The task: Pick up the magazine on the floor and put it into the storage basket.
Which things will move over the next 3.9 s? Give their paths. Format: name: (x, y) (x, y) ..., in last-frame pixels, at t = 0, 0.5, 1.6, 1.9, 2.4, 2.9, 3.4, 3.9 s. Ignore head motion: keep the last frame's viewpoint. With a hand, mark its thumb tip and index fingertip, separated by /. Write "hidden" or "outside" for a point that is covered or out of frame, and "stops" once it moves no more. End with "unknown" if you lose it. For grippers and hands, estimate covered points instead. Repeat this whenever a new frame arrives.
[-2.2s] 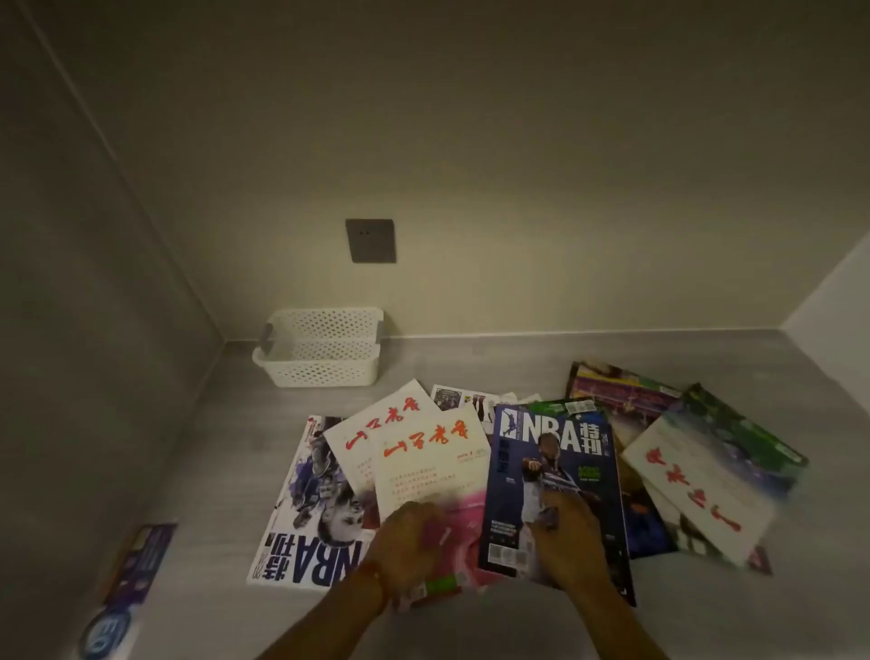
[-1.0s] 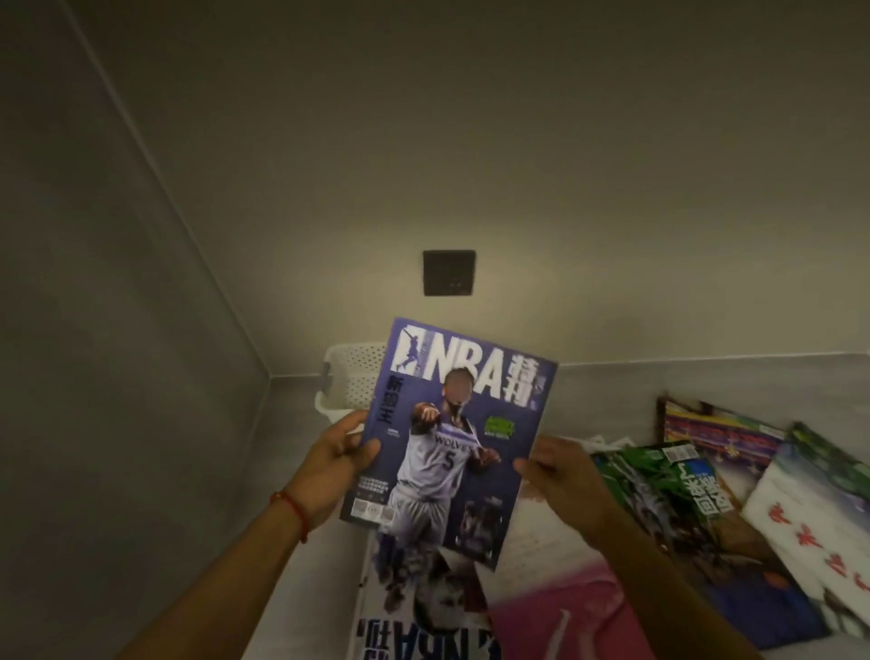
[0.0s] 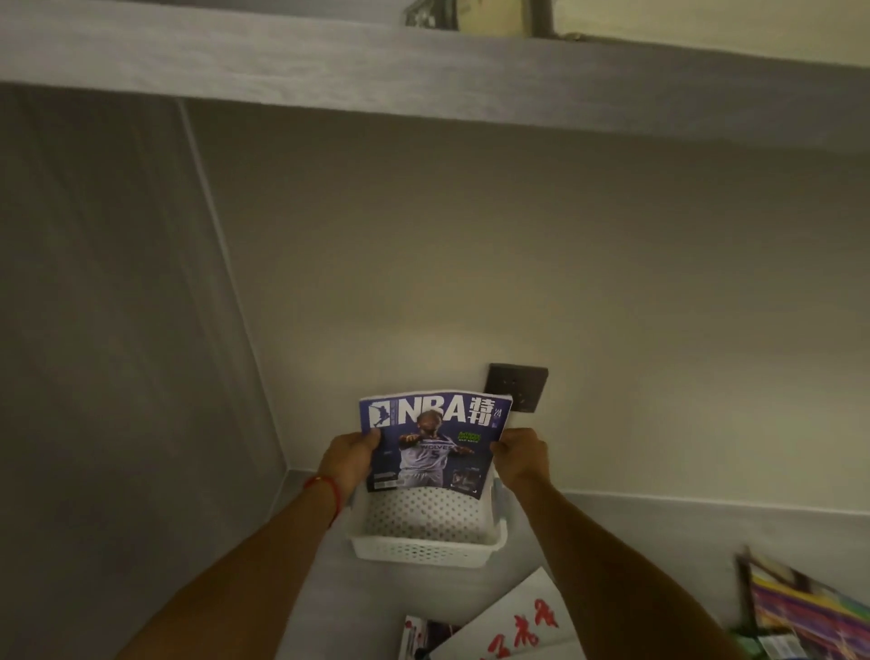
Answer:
NBA magazine with green and brown court cover: (768, 646) (768, 646) outside outside outside (579, 622) (440, 426) (433, 448)
left hand: (376, 432)/(384, 445) (386, 451)/(380, 420) outside outside outside (564, 642)/(575, 612) (366, 439)/(364, 436) (374, 448)/(378, 452)
right hand: (495, 440)/(495, 450) (477, 473)/(492, 450) outside outside outside (725, 638)/(706, 614) (522, 428)/(524, 433) (502, 445)/(491, 447)

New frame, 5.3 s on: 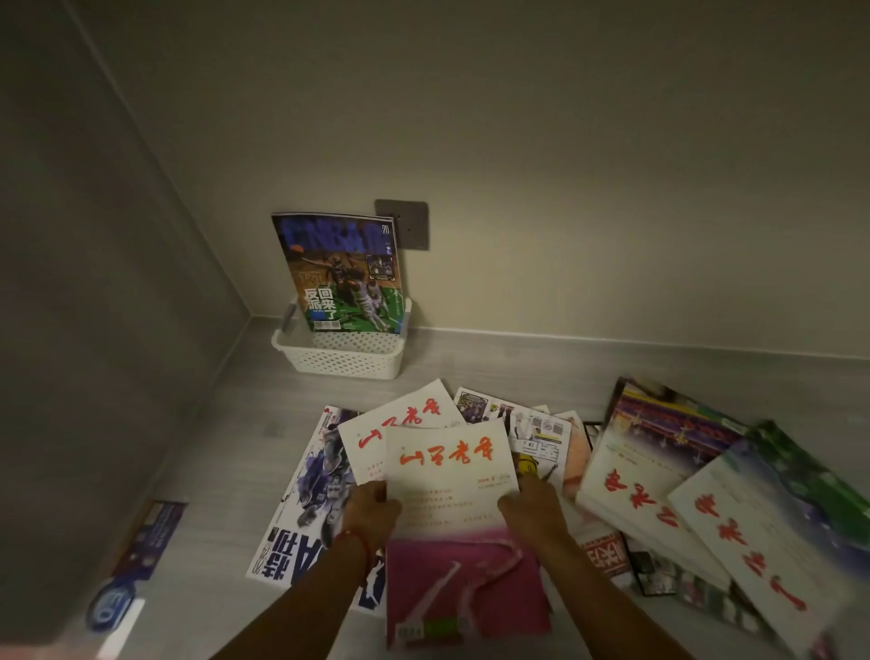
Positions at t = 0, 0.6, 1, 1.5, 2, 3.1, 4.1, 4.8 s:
white and pink magazine: (458, 528) (405, 390) (320, 255) (339, 290) (335, 271) (348, 278) stops
white magazine with green landscape: (778, 533) (778, 533) (778, 533) (778, 533) (778, 533) (759, 521) (498, 423) (338, 290)
left hand: (391, 506)/(400, 490) (329, 378)/(337, 368) (242, 256)/(245, 251) (278, 289)/(283, 282) (291, 302)/(284, 282) (571, 535)/(593, 488) (477, 373)/(484, 359) (244, 290)/(250, 295)
right hand: (508, 499)/(510, 488) (471, 395)/(466, 385) (380, 248)/(388, 258) (381, 279)/(388, 289) (411, 318)/(411, 301) (758, 579)/(812, 613) (635, 342)/(649, 318) (378, 269)/(384, 269)

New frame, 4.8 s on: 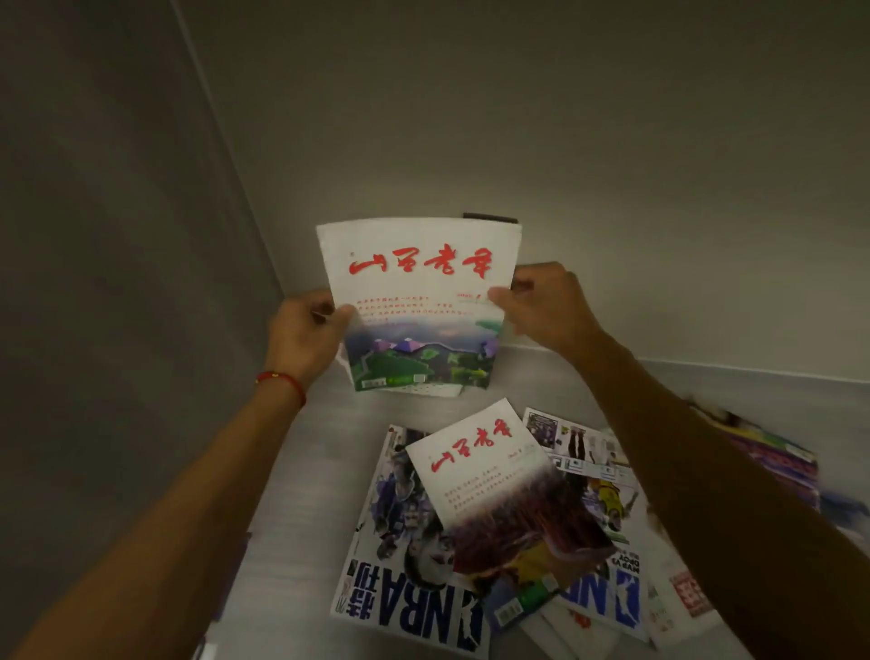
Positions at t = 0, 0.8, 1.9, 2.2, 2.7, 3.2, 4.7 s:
white magazine with green landscape: (421, 306) (416, 291) (408, 287) stops
white magazine with purple night scene: (768, 456) (768, 456) (768, 456) (750, 501) (757, 499) (741, 464) (409, 295)
left hand: (346, 308)/(349, 312) (360, 285)/(363, 288) (548, 480)/(567, 457) (607, 566)/(629, 525) (590, 580)/(620, 532) (699, 449)/(708, 373) (357, 288)/(353, 290)
right hand: (494, 291)/(495, 290) (476, 275)/(475, 283) (682, 498)/(696, 493) (749, 557)/(801, 570) (811, 563)/(825, 542) (790, 408)/(777, 409) (462, 280)/(464, 288)

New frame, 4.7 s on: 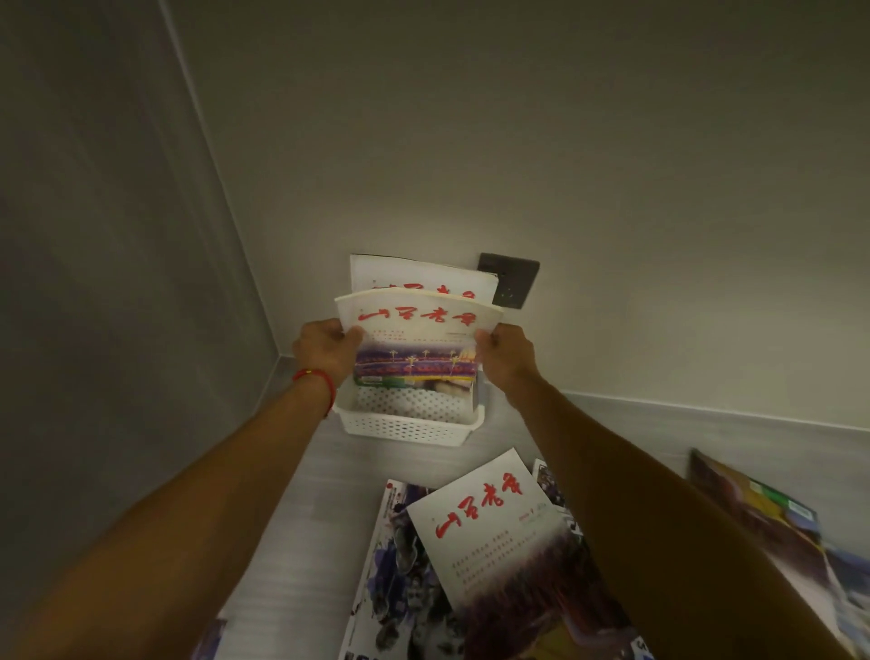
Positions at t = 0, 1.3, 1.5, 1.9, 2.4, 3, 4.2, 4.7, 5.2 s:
white magazine with autumn forest: (517, 572) (512, 584) (514, 592) (516, 593) (461, 388) (419, 336) (406, 327) stops
white magazine with autumn forest: (768, 531) (768, 531) (768, 531) (768, 531) (768, 531) (768, 531) (763, 559) (779, 562) outside
left hand: (359, 330)/(353, 329) (478, 609)/(470, 555) (473, 602)/(463, 570) (477, 577)/(475, 547) (389, 398)/(388, 382) (356, 336)/(354, 335) (620, 593)/(624, 576) (650, 642)/(645, 625) (840, 530)/(839, 478)
right hand: (478, 325)/(478, 332) (568, 628)/(617, 579) (563, 648)/(600, 583) (576, 602)/(583, 587) (548, 395)/(542, 382) (484, 323)/(484, 333) (779, 606)/(828, 620) (840, 630)/(844, 615) outside

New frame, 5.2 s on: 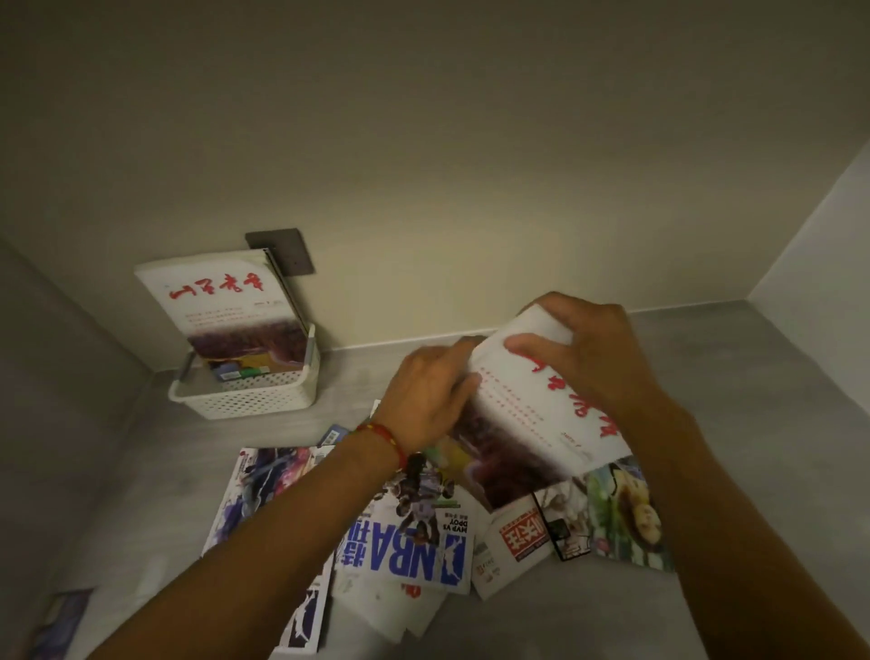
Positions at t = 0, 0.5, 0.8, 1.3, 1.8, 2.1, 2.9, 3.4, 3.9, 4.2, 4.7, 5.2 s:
white magazine with autumn forest: (523, 415) (293, 373) (180, 305) (210, 328) (223, 331) (234, 319) stops
white NBA magazine with several players: (412, 517) (412, 517) (412, 517) (412, 517) (412, 517) (412, 517) (412, 491) (394, 454) (305, 391) (245, 382) (125, 300) (173, 318)
left hand: (480, 375)/(485, 335) (230, 362)/(233, 340) (123, 315)/(129, 301) (153, 333)/(165, 331) (171, 328)/(180, 336) (173, 316)/(176, 332) (282, 436)/(294, 417) (330, 430)/(318, 387) (277, 392)/(292, 380) (202, 422)/(219, 405) (114, 310)/(115, 297) (165, 331)/(156, 337)
right hand: (512, 332)/(525, 318) (377, 364)/(389, 335) (252, 292)/(266, 295) (266, 301)/(273, 311) (258, 326)/(257, 313) (313, 365)/(315, 353) (430, 459)/(475, 449) (427, 399)/(419, 387) (364, 312)/(368, 285) (339, 343)/(337, 342) (209, 272)/(218, 270) (261, 300)/(273, 301)

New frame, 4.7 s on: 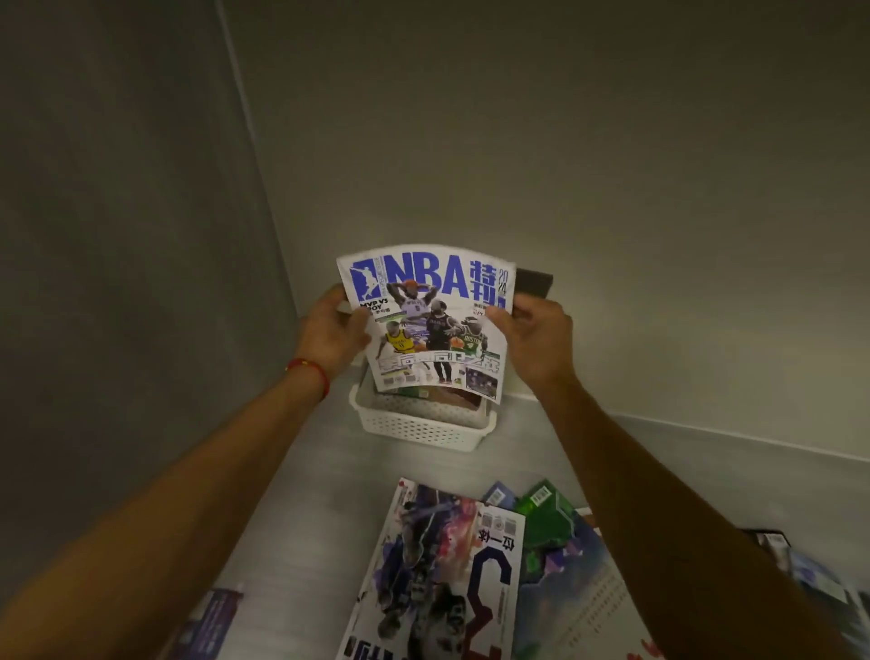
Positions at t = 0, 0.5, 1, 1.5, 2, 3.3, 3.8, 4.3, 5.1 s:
white NBA magazine with several players: (432, 324) (431, 343) (434, 334) (447, 370) (447, 370) (447, 370) (447, 370) hidden hidden
white NBA magazine with large red 3: (439, 582) (439, 582) (439, 582) (438, 615) (522, 625) (425, 324) (428, 355) (440, 346) (496, 373)
white magazine with green landscape: (578, 585) (578, 585) (578, 585) (578, 585) (578, 585) (578, 585) (578, 585) (578, 585) (611, 608)
left hand: (366, 311)/(368, 297) (376, 336)/(367, 341) (367, 378)/(370, 347) (399, 592)/(391, 571) (496, 554)/(490, 469) (363, 326)/(365, 323) (377, 346)/(376, 349) (404, 411)/(412, 389) (632, 580)/(634, 524)
right hand: (488, 307)/(490, 304) (485, 335)/(490, 337) (513, 403)/(508, 394) (508, 588)/(507, 585) (499, 545)/(492, 523) (494, 315)/(498, 314) (496, 356)/(488, 352) (581, 515)/(570, 499) (682, 584)/(657, 559)

